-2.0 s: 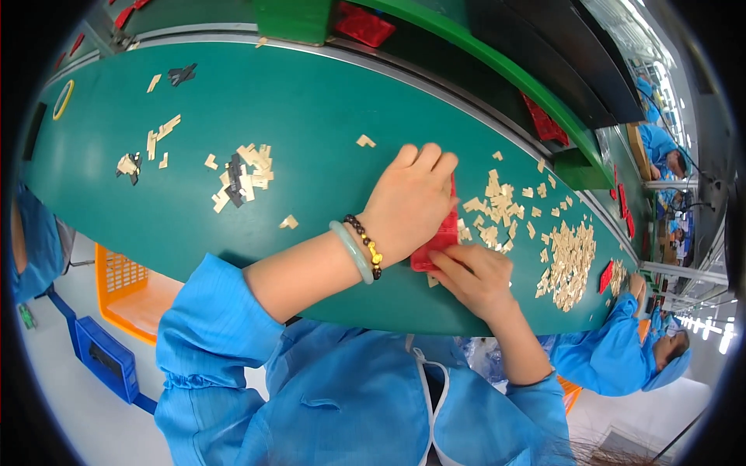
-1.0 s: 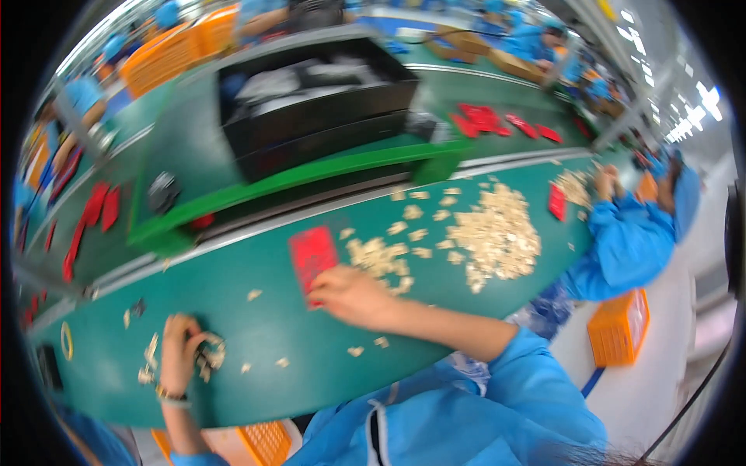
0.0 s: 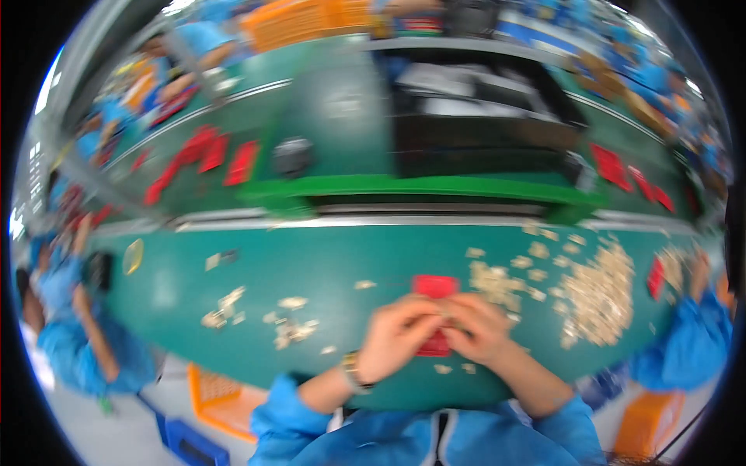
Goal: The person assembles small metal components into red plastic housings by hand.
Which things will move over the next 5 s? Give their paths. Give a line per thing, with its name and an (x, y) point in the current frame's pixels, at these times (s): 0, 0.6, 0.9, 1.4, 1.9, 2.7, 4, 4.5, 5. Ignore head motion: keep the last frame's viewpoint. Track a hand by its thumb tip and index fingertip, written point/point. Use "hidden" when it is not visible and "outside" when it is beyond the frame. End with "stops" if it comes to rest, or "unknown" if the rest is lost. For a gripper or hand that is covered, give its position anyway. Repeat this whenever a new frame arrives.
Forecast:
small black adhesive piece with tan backing: (442, 306) (457, 305) (440, 322) hidden hidden (430, 292) (428, 282) (438, 278) hidden
left hand: (439, 318)/(440, 313) (445, 352)/(441, 353) (431, 318)/(434, 313) (412, 296)/(419, 287) (403, 291)/(415, 271) (429, 304)/(429, 298) (437, 329)/(433, 301) (436, 324)/(432, 300) (439, 291)/(437, 279)
right hand: (440, 327)/(441, 305) (463, 305)/(465, 308) (460, 303)/(472, 292) (470, 292)/(472, 281) (450, 259)/(457, 255) (434, 289)/(438, 277) (433, 277)/(441, 277) (452, 287)/(452, 277) (439, 360)/(442, 343)

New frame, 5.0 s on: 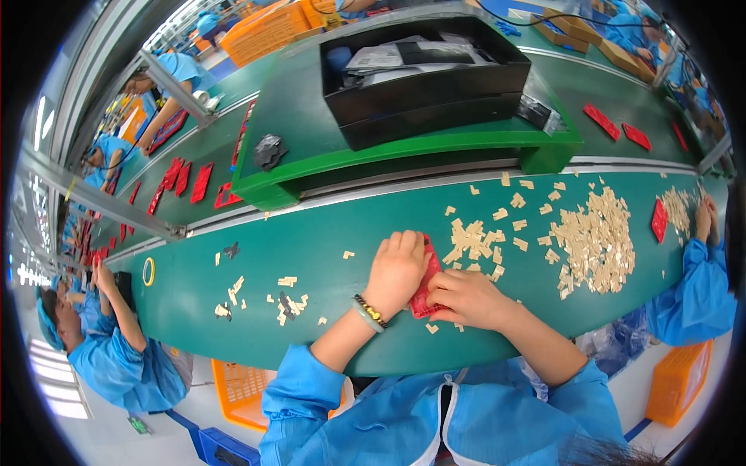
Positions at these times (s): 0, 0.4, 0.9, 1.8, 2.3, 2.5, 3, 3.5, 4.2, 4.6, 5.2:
red plastic housing: (427, 281) (448, 249) hidden hidden hidden hidden hidden hidden hidden hidden hidden
small black adhesive piece with tan backing: hidden hidden hidden (335, 245) (417, 257) (421, 258) (428, 277) hidden hidden (419, 226) (421, 233)
left hand: (425, 253)/(421, 242) (373, 256)/(363, 232) (264, 312)/(252, 299) (339, 251)/(337, 244) (414, 260)/(414, 258) (418, 266)/(420, 263) (418, 281)/(422, 268) (421, 276)/(423, 265) (402, 244)/(400, 218) (430, 270)/(421, 242) (429, 275)/(418, 243)
right hand: (433, 323)/(433, 304) (465, 290)/(469, 279) (443, 146)/(437, 121) (432, 284)/(422, 274) (428, 264)/(433, 258) (431, 258)/(430, 249) (455, 246)/(460, 236) (433, 282)/(444, 271) (441, 217)/(448, 214) (423, 220)/(429, 222) (424, 222)/(428, 215)

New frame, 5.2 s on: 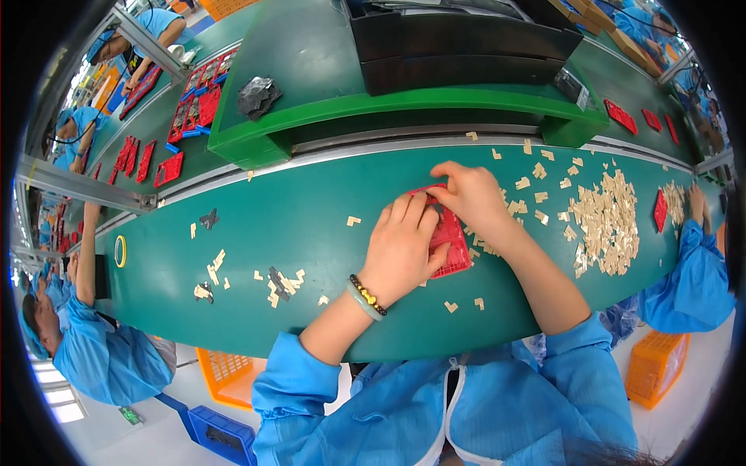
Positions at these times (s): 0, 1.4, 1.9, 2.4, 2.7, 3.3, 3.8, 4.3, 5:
red plastic housing: (444, 232) (377, 144) hidden hidden hidden hidden hidden hidden hidden
red plastic housing: hidden hidden (430, 128) (442, 232) (435, 240) (436, 258) stops
small black adhesive piece with tan backing: hidden hidden hidden (285, 283) (284, 281) (366, 260) (451, 236) (443, 233) (441, 234)
left hand: (442, 247)/(433, 211) (286, 197)/(280, 186) (281, 227)/(280, 214) (274, 273)/(271, 261) (273, 275)/(269, 267) (416, 257)/(421, 248) (447, 241)/(444, 244) (435, 239)/(447, 236) (432, 239)/(436, 240)
right hand: (435, 187)/(439, 179) (433, 163)/(406, 150) (453, 165)/(434, 150) (454, 283)/(442, 271) (443, 301)/(430, 291) (438, 234)/(428, 225) (460, 237)/(461, 230) (453, 240)/(453, 224) (506, 197)/(503, 190)

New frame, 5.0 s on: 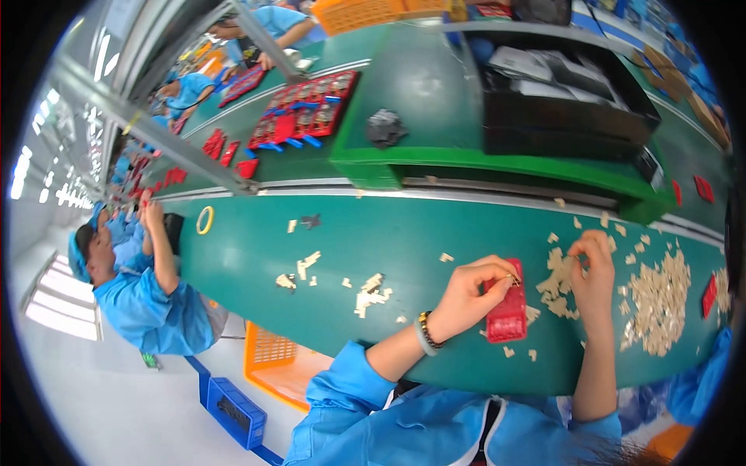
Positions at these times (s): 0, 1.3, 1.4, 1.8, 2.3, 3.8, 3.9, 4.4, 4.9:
red plastic housing: (506, 302) (506, 302) (506, 303) (509, 299) (512, 299) (521, 302) (514, 288) hidden hidden
small black adhesive piece with tan backing: (515, 281) (512, 275) (511, 272) (507, 262) (501, 260) hidden hidden hidden hidden
left hand: (507, 283)/(510, 285) (495, 277)/(511, 268) (493, 275)/(511, 263) (499, 309)/(496, 285) (501, 308)/(497, 285) (513, 280)/(507, 271) (506, 272)/(496, 245) (357, 230)/(352, 217) (377, 260)/(380, 236)
right hand: (576, 259)/(575, 252) (528, 288)/(533, 274) (514, 281)/(516, 271) (509, 258)/(513, 261) (507, 256)/(509, 259) (517, 330)/(515, 319) (519, 328)/(518, 318) (544, 168)/(542, 141) (528, 177)/(526, 156)

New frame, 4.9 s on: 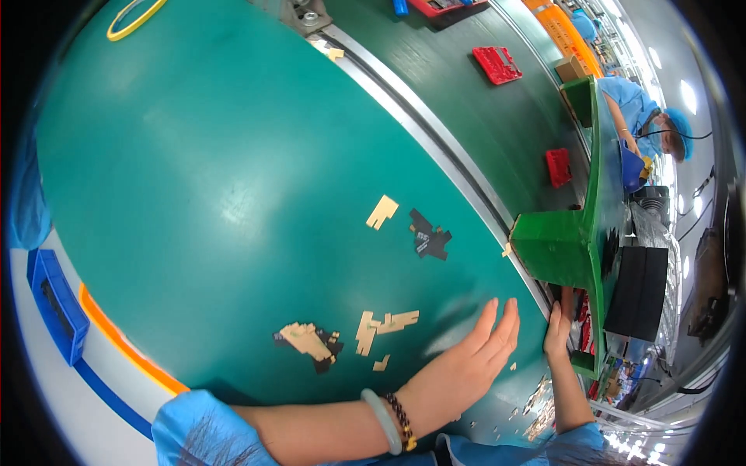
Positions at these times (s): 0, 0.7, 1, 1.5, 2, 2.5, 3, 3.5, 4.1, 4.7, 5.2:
red plastic housing: hidden hidden hidden (547, 386) (503, 409) (505, 414) (507, 419) stops
small black adhesive piece with tan backing: hidden hidden hidden hidden hidden hidden hidden (409, 292) (538, 388) (528, 398) (523, 399)
left hand: (481, 364)/(492, 331) (438, 280)/(480, 239) (216, 184)/(197, 137) (375, 326)/(399, 281) (401, 306)/(413, 280) (310, 240)/(316, 224) (340, 246)/(333, 230) (400, 298)/(404, 284) (534, 390)/(540, 387) (523, 399)/(525, 397) (516, 406)/(524, 402)
right hand: (555, 306)/(561, 286) (547, 287)/(553, 277) (555, 307)/(556, 295) (513, 416)/(527, 407) (477, 440)/(485, 432) (482, 440)/(488, 437) (488, 430)/(503, 427) (504, 420)/(512, 418) (537, 393)/(540, 386) (529, 399)/(540, 394) (530, 395)/(536, 392)

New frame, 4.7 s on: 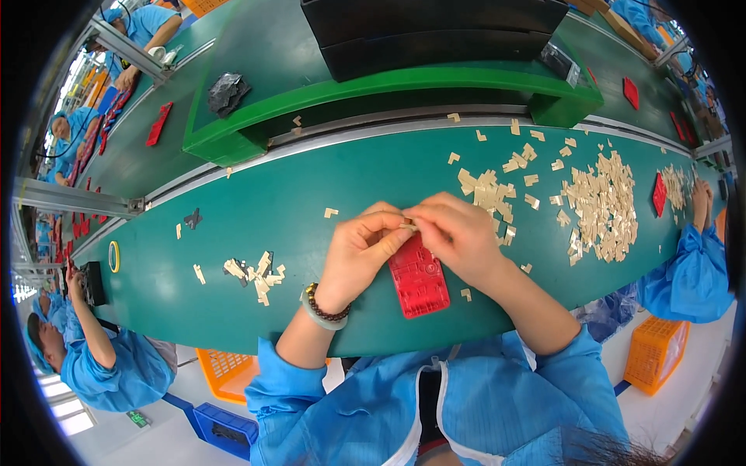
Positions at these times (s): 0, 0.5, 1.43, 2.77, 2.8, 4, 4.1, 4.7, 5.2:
red plastic housing: (417, 270) (417, 270) (417, 270) (424, 266) (424, 266) (423, 266) (424, 264) (429, 261) (387, 226)
left hand: (406, 232)/(412, 226) (418, 245)/(413, 233) (389, 224)/(397, 208) (421, 273)/(415, 246) (421, 273)/(415, 246) (416, 272)/(415, 246) (419, 269)/(417, 244) (428, 240)/(418, 221) (307, 302)/(285, 269)
right hand: (414, 226)/(411, 211) (441, 216)/(449, 206) (451, 207)/(454, 179) (414, 218)/(419, 222) (414, 218)/(419, 223) (428, 232)/(433, 214) (424, 245)/(422, 226) (439, 305)/(432, 290) (413, 270)/(401, 262)

